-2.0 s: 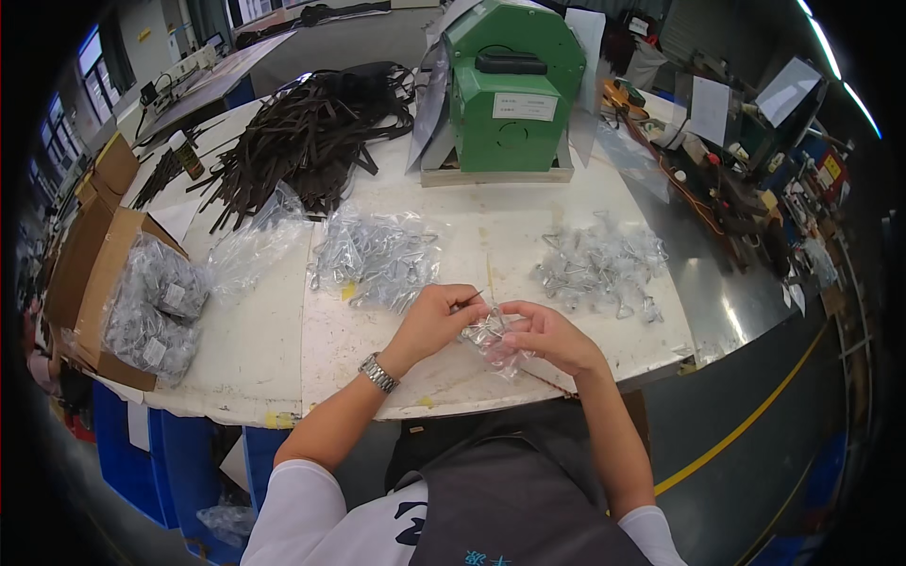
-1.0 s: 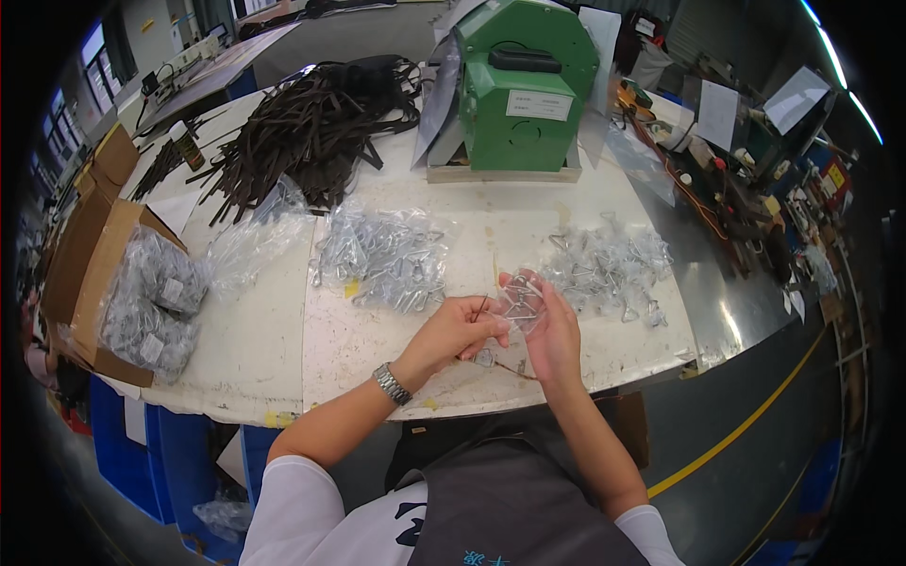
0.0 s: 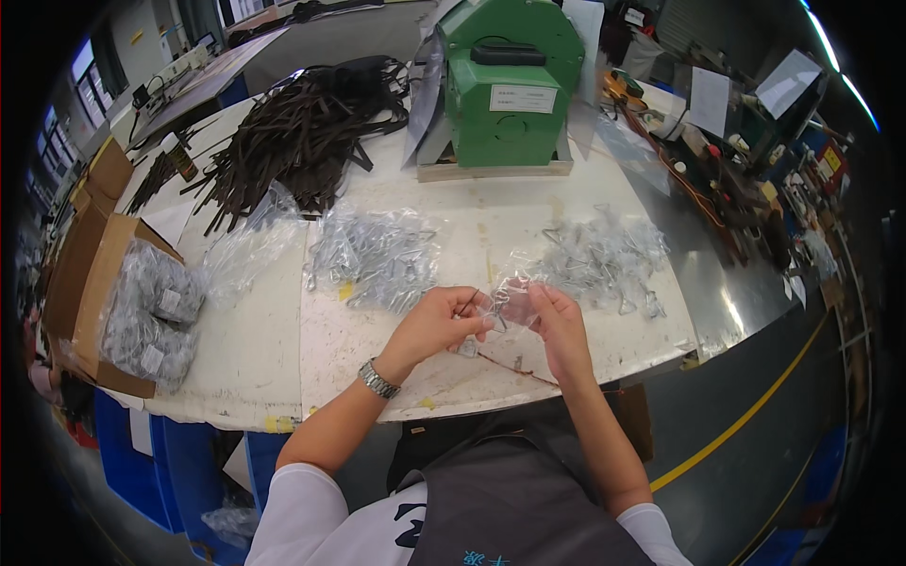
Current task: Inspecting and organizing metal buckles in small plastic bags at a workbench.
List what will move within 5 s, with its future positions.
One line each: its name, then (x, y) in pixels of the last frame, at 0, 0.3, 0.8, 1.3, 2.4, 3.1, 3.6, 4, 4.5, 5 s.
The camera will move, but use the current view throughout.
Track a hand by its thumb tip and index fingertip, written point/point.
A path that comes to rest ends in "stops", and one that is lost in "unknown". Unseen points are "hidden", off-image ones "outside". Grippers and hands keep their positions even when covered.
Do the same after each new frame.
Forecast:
small clear bag of metal buckles: (510, 301) (502, 314) (506, 314) (495, 331) (502, 341) hidden hidden hidden hidden hidden
small clear bag of metal buckles: hidden hidden hidden hidden hidden hidden hidden (433, 291) (481, 307) (494, 311)
thin metal pick tool: (467, 304) (474, 311) (468, 303) (473, 304) hidden (398, 254) (421, 260) (403, 247) (462, 299) (447, 288)
left hand: (493, 322)/(490, 319) (493, 337)/(491, 333) (494, 316)/(492, 325) (493, 320)/(499, 324) (497, 340)/(521, 331) (408, 245)/(421, 245) (430, 259)/(443, 261) (413, 247)/(426, 248) (472, 304)/(471, 284) (475, 293)/(481, 302)
right hand: (533, 289)/(514, 284) (509, 310)/(504, 290) (508, 316)/(490, 306) (498, 339)/(477, 344) (515, 332)/(502, 328) (507, 279)/(512, 256) (476, 298)/(483, 293) (448, 291)/(453, 291) (491, 306)/(494, 302) (511, 302)/(504, 298)

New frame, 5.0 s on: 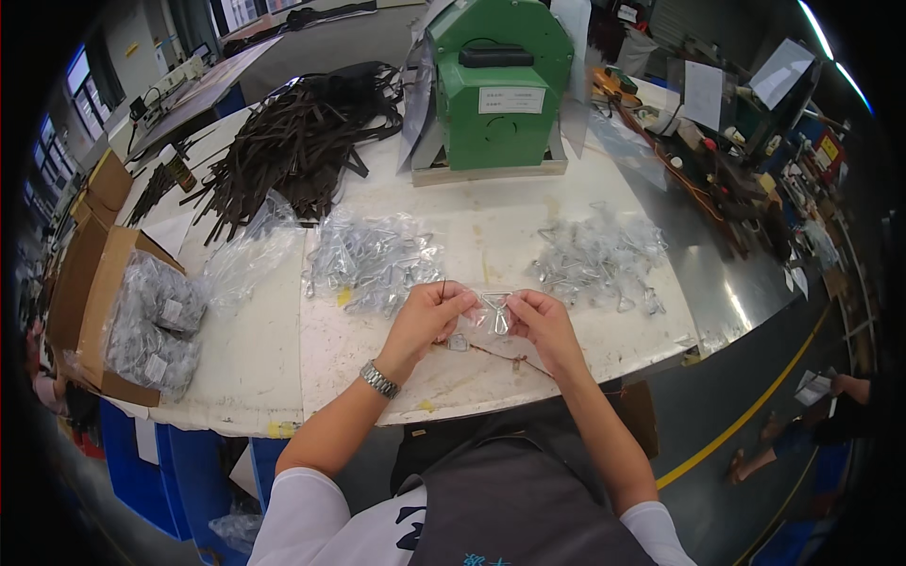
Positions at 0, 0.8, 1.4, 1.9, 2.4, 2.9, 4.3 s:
small clear bag of metal buckles: (491, 313) (510, 316) (508, 312) (511, 308) (506, 315) (504, 315) (503, 345)
thin metal pick tool: (443, 291) (462, 315) (462, 313) (462, 311) (457, 308) (446, 303) hidden
left hand: (471, 295)/(478, 305) (495, 319)/(508, 326) (493, 319)/(498, 330) (495, 317)/(499, 329) (493, 326)/(494, 328) (483, 318)/(489, 315) (493, 341)/(513, 329)
right hand: (508, 304)/(501, 299) (516, 286)/(515, 290) (522, 282)/(515, 295) (538, 286)/(521, 291) (527, 292)/(504, 301) (508, 312)/(494, 310) (504, 345)/(496, 355)

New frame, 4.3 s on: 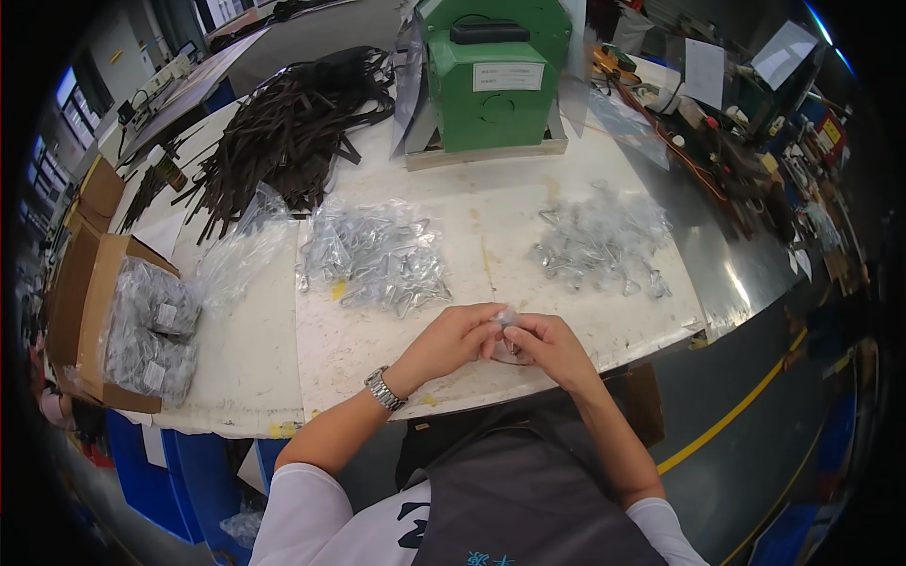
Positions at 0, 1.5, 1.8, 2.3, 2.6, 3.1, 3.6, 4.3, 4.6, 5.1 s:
small clear bag of metal buckles: hidden (458, 281) (483, 294) (497, 304) (514, 293) (512, 313) (507, 311) (510, 307) (498, 334) (486, 323)
thin metal pick tool: hidden (440, 260) (434, 270) (440, 284) (458, 297) (467, 309) (466, 304) (458, 303) (463, 300) (443, 289)
left hand: (495, 330)/(515, 316) (446, 266)/(455, 268) (448, 272)/(451, 266) (474, 289)/(473, 296) (484, 296)/(494, 306) (497, 309)/(509, 324) (494, 305)/(501, 315) (488, 312)/(491, 319) (493, 317)/(496, 321) (476, 301)/(481, 298)
right hand: (506, 333)/(498, 343) (471, 287)/(482, 280) (507, 303)/(513, 300) (525, 295)/(523, 293) (543, 268)/(536, 270) (536, 264)/(535, 266) (517, 299)/(504, 294) (510, 305)/(500, 304) (499, 337)/(487, 351) (493, 338)/(497, 348)

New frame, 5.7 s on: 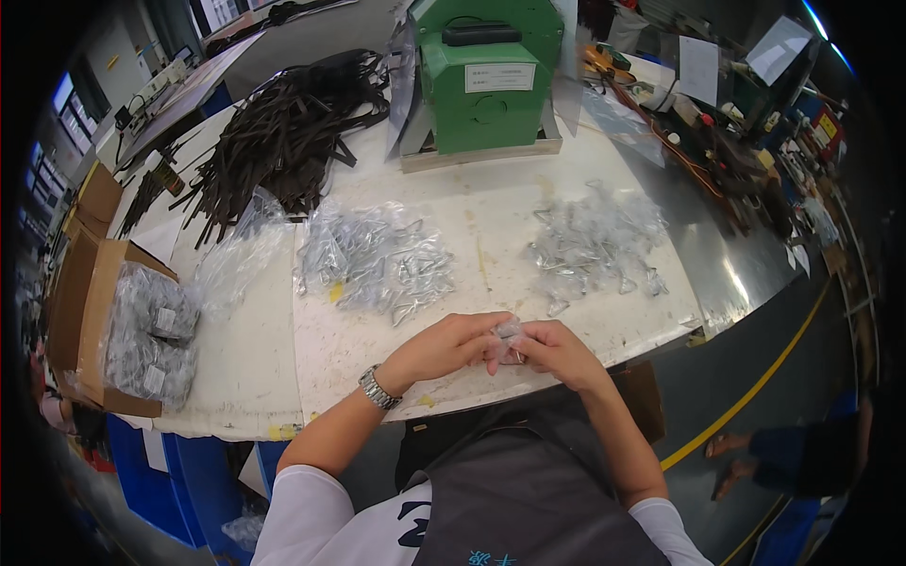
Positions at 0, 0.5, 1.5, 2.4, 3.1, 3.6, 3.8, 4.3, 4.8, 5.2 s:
small clear bag of metal buckles: hidden hidden (486, 296) (487, 311) (507, 297) (507, 320) (501, 312) (509, 305) (504, 285) (505, 296)
thin metal pick tool: hidden hidden (440, 279) (432, 280) (450, 292) (458, 299) (447, 294) (461, 302) (455, 297) (451, 297)
left hand: (495, 337)/(517, 321) (481, 318)/(495, 295) (459, 278)/(456, 263) (465, 288)/(471, 290) (479, 292)/(487, 305) (491, 300)/(500, 304) (485, 295)/(493, 298) (494, 304)/(502, 311) (487, 297)/(494, 306) (486, 299)/(487, 312)
right hand: (511, 341)/(505, 354) (501, 325)/(488, 333) (504, 287)/(510, 292) (512, 290)/(509, 298) (525, 268)/(535, 277) (518, 277)/(526, 298) (516, 288)/(515, 305) (526, 280)/(524, 282) (519, 292)/(517, 295) (532, 284)/(519, 292)

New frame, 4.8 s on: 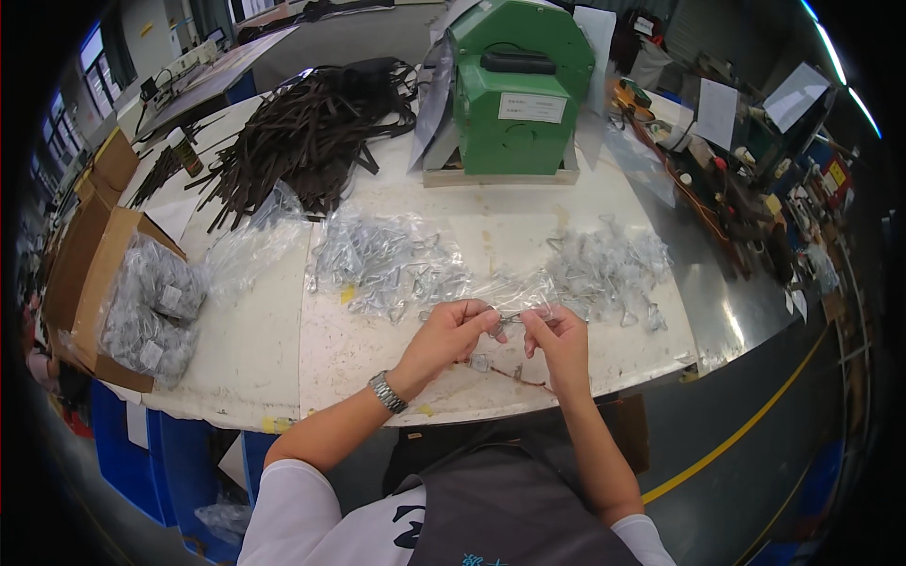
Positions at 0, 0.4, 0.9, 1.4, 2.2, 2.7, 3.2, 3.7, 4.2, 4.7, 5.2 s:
small clear bag of metal buckles: (512, 306) (513, 317) (513, 316) (513, 313) (500, 354) (502, 358) (521, 345) (507, 346) (500, 341) (553, 305) hidden
thin metal pick tool: (464, 313) (461, 313) (456, 308) (454, 305) (465, 319) (460, 318) (483, 308) (483, 308) (484, 308) (485, 308) (435, 265)
left hand: (496, 316)/(501, 325) (494, 318)/(493, 330) (492, 314)/(492, 322) (489, 309)/(491, 318) (496, 336)/(504, 338) (494, 337)/(497, 333) (484, 318)/(499, 312) (505, 342)/(523, 329) (501, 339)/(521, 331) (479, 309)/(497, 303) (435, 267)/(450, 269)
right hand: (526, 314)/(524, 317) (540, 308)/(526, 314) (550, 306)/(534, 310) (532, 308)/(520, 304) (501, 354)/(491, 368) (515, 354)/(487, 359) (529, 347)/(518, 340) (519, 347)/(517, 332) (514, 345)/(515, 325) (553, 303)/(556, 286) (444, 321)/(462, 312)

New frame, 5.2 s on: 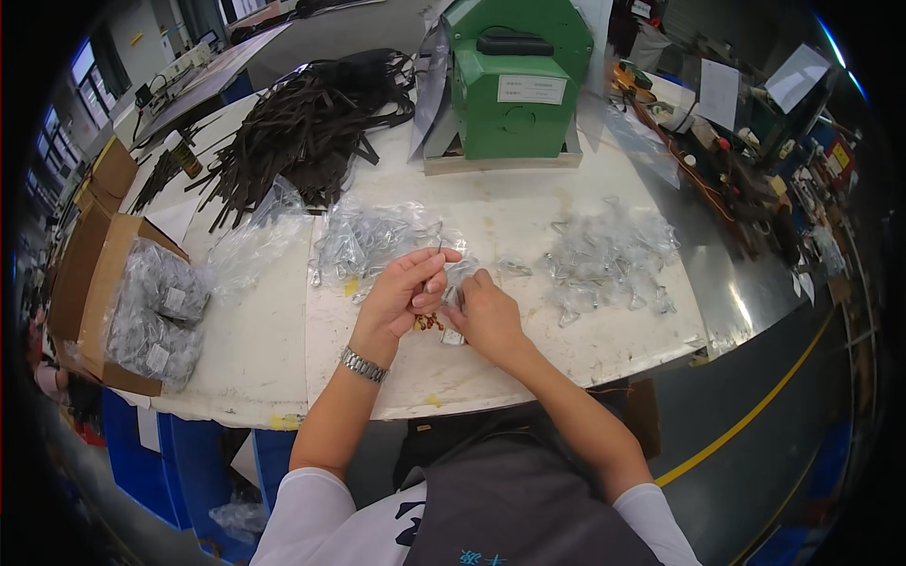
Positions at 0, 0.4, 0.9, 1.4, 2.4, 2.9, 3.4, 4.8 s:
small clear bag of metal buckles: (456, 294) (490, 318) (518, 310) (517, 319) (518, 312) (511, 312) (504, 337) (508, 323)
thin metal pick tool: (437, 253) (469, 299) (463, 288) (481, 302) (479, 304) (471, 301) (476, 304) hidden
left hand: (437, 256)/(453, 257) (491, 311)/(490, 274) (485, 294)/(482, 300) (503, 306)/(508, 308) (505, 313)/(503, 322) (500, 306)/(499, 319) (500, 323)/(506, 320) (501, 320)/(518, 296)
right hand: (449, 310)/(467, 300) (505, 335)/(513, 331) (545, 294)/(542, 299) (545, 283)/(544, 288) (546, 302)/(530, 295) (522, 304)/(509, 298) (511, 340)/(492, 344) (518, 330)/(516, 316)

